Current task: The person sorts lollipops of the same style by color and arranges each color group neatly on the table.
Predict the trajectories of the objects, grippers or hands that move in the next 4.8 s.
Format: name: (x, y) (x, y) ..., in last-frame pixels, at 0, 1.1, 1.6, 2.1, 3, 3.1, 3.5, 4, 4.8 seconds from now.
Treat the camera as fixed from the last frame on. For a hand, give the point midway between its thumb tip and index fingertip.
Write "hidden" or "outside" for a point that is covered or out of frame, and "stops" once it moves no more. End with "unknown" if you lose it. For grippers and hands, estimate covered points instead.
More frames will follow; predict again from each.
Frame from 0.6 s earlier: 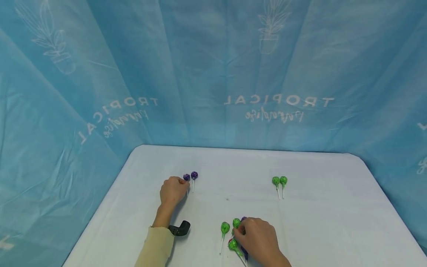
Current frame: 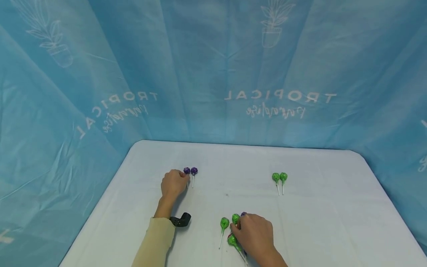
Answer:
green lollipop: (236, 220) (231, 217) (231, 214) (232, 212) (242, 204) (242, 203) (246, 202) (253, 200) (262, 196)
left hand: (187, 180) (187, 180) (186, 181) (185, 184) (187, 186) (189, 187) (193, 191) (202, 194) (215, 203)
right hand: (237, 232) (231, 228) (233, 228) (239, 225) (245, 215) (247, 214) (250, 213) (257, 210) (266, 206)

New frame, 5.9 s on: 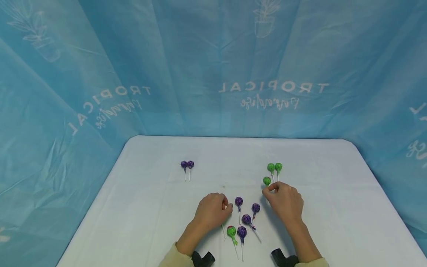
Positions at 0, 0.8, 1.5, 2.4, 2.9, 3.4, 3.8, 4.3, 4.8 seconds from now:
green lollipop: (267, 182) (271, 180) (275, 176) (282, 171) (284, 169) stops
purple lollipop: (239, 203) (239, 203) (239, 203) (236, 201) (235, 200) (234, 200) (232, 200) (231, 199) (223, 191)
left hand: (229, 207) (235, 208) (237, 209) (235, 208) (233, 206) (232, 206) (230, 205) (230, 204) (223, 197)
right hand: (271, 192) (275, 189) (278, 185) (284, 180) (287, 178) stops

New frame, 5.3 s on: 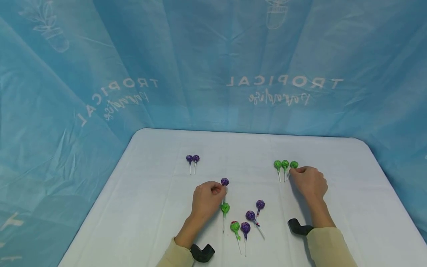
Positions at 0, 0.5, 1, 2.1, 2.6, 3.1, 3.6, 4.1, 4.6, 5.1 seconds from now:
purple lollipop: (225, 183) (222, 182) (212, 174) (207, 165) (205, 162) (203, 160) stops
left hand: (225, 189) (222, 188) (212, 179) (206, 170) (204, 166) (203, 166) (202, 164) stops
right hand: (297, 173) (294, 173) (297, 173) (295, 172) (281, 177) (256, 191) (239, 198) (230, 203) (228, 214) (228, 218)

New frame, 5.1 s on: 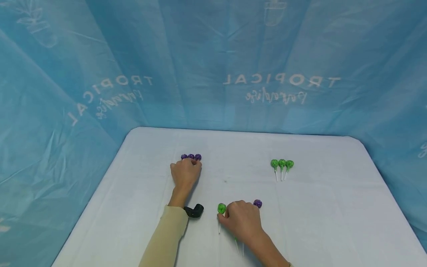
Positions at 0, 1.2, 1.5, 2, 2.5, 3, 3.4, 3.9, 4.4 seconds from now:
green lollipop: (222, 209) (221, 205) (222, 202) (230, 196) (238, 190) (247, 183) (251, 181) (256, 180) (261, 178)
left hand: (198, 162) (195, 162) (199, 165) (205, 171) (209, 179) (218, 191) (226, 199) (236, 209) (244, 214)
right hand: (225, 219) (225, 212) (226, 209) (234, 203) (241, 197) (250, 190) (255, 189) (261, 187) (266, 184)

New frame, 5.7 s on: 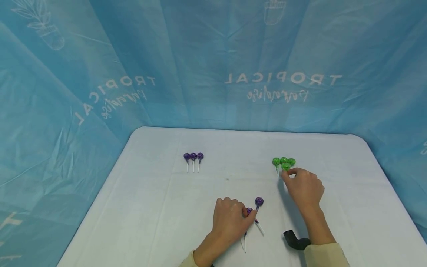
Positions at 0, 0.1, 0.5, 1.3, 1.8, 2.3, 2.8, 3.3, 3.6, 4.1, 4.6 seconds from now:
green lollipop: (286, 167) (288, 166) (294, 164) (303, 163) (301, 164) stops
purple lollipop: (250, 212) (250, 212) (251, 211) (252, 210) (252, 210) (251, 207) (249, 203) (248, 200) (247, 199) (242, 195) (231, 188)
left hand: (251, 215) (251, 216) (253, 218) (251, 219) (253, 218) (252, 214) (249, 210) (249, 208) (248, 206) (243, 203) (232, 195)
right hand: (289, 174) (292, 173) (298, 170) (305, 170) (304, 171) (302, 171) (301, 172) stops

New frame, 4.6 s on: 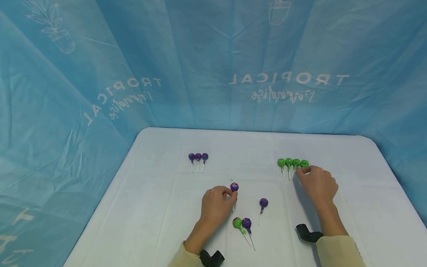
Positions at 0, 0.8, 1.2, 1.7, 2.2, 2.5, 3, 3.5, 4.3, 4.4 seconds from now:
purple lollipop: (234, 188) (226, 177) (224, 173) (218, 168) (215, 164) (214, 162) (211, 156) stops
left hand: (235, 195) (226, 183) (224, 180) (219, 173) (214, 169) (214, 167) (212, 162) stops
right hand: (304, 173) (297, 181) (294, 183) (289, 186) stops

